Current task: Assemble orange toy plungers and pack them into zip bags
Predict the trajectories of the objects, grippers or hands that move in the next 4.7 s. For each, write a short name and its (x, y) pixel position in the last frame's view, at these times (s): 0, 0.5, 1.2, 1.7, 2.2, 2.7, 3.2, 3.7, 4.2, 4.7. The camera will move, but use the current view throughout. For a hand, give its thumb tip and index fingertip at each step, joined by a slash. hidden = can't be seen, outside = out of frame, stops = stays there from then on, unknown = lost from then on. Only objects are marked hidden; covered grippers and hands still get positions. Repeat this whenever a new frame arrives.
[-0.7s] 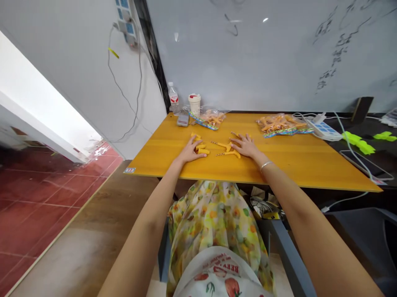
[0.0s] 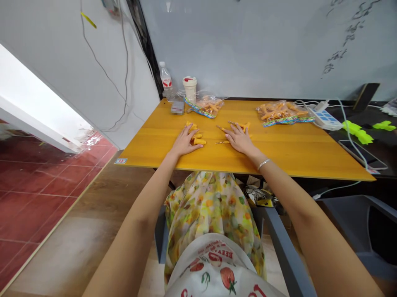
orange plastic sleeve: (200, 141) (199, 141) (200, 145) (205, 146) (209, 145) (205, 144) (207, 145) (207, 147) stops
orange T-handle corkscrew: (226, 142) (229, 142) (223, 147) (224, 142) (220, 145) stops
left hand: (203, 147)/(198, 130) (200, 147)/(197, 133) (199, 149)/(199, 143) (203, 148)/(204, 143) (208, 148)/(209, 142) (208, 146)/(209, 141) (209, 147)/(209, 143) stops
right hand: (226, 136)/(224, 131) (235, 141)/(233, 135) (224, 148)/(224, 145) (226, 144)/(223, 141) (219, 146)/(215, 143) (229, 142)/(222, 135) (226, 138)/(220, 148) (221, 142)/(224, 153) (222, 144)/(218, 138) (224, 140)/(224, 148)

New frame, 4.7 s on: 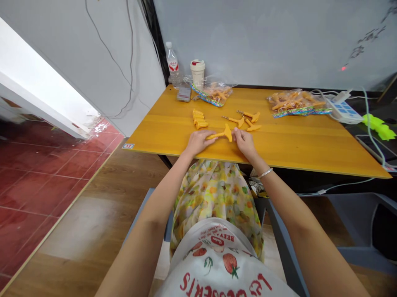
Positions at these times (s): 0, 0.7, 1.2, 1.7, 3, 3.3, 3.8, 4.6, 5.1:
orange T-handle corkscrew: (226, 134) (226, 135) (225, 134) (225, 137) (232, 144) stops
orange plastic sleeve: (202, 125) (202, 125) (202, 125) (202, 125) (205, 124) (210, 128) (209, 131) (211, 127) (213, 128)
orange T-handle corkscrew: (238, 121) (238, 121) (238, 121) (238, 121) (228, 125) (222, 129) (226, 131) stops
left hand: (216, 139)/(216, 135) (217, 139)/(216, 135) (217, 139)/(215, 135) (218, 141)/(216, 138) (208, 125)/(207, 122) (213, 130)/(212, 125) (215, 134)/(215, 129) (218, 129)/(217, 126) (219, 130)/(218, 127)
right hand: (233, 129)/(232, 138) (227, 134)/(224, 129) (223, 137)/(226, 140) (228, 133)/(225, 137) (230, 127)/(226, 125) (226, 131)/(220, 127) (224, 130)/(223, 121) (226, 123)/(225, 131) (230, 121)/(225, 118)

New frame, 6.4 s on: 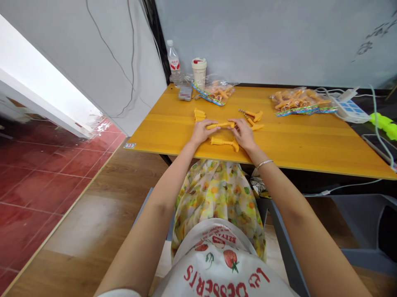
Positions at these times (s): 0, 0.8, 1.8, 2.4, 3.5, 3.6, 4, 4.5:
right hand: (229, 126)/(228, 120) (229, 125)/(228, 128) (232, 123)/(229, 118) (234, 121)/(229, 121) (232, 123)/(230, 117) (232, 122)/(228, 118) (228, 127)/(226, 121) (229, 124)/(232, 131)

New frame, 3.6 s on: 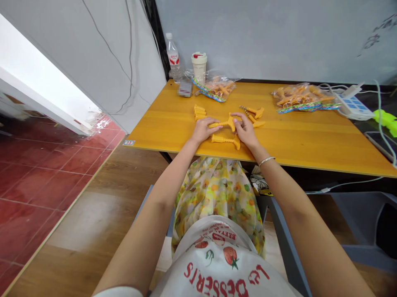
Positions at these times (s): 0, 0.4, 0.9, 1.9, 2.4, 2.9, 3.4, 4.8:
orange plastic sleeve: (215, 125) (214, 124) (214, 125) (216, 131) (215, 135) stops
orange T-handle corkscrew: (230, 123) (229, 122) (229, 122) (228, 132) stops
orange plastic sleeve: (200, 116) (200, 116) (200, 116) (200, 116) (203, 119) (211, 119) (214, 122) (213, 123)
orange T-handle corkscrew: (256, 123) (256, 123) (256, 123) (252, 120) (248, 120) (241, 123) (233, 121) (228, 118)
left hand: (222, 127)/(220, 124) (221, 126)/(219, 123) (222, 126)/(220, 124) (223, 128)/(219, 130) (204, 119)/(202, 116) (213, 122)/(212, 118) (220, 125)/(218, 120) (217, 124)/(217, 120)
right hand: (233, 119)/(229, 114) (229, 124)/(227, 118) (231, 121)/(233, 128) (245, 125)/(251, 121) (245, 116)/(246, 120) (252, 111)/(239, 116) (235, 106)/(229, 113) (234, 112)/(228, 126)

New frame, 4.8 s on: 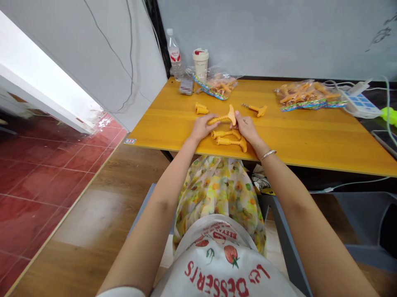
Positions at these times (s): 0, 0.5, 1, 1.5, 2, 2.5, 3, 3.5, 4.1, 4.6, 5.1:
right hand: (236, 110)/(230, 125) (229, 115)/(229, 122) (229, 118)/(226, 114) (229, 116)/(230, 129) (230, 117)/(227, 112) (234, 115)/(229, 118) (230, 118)/(228, 111) (228, 119)/(228, 116) (230, 120)/(226, 111) (229, 119)/(227, 122) (226, 121)/(227, 116)

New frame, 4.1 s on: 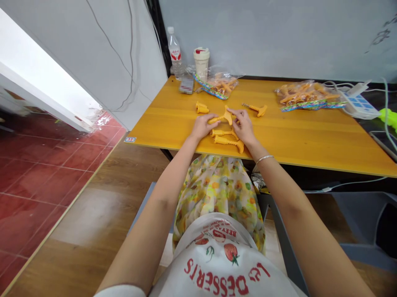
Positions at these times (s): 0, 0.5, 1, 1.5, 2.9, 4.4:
right hand: (231, 119)/(227, 110) (230, 118)/(228, 122) (227, 120)/(227, 115) (231, 118)/(228, 117) (227, 121)/(228, 116) (230, 118)/(232, 112)

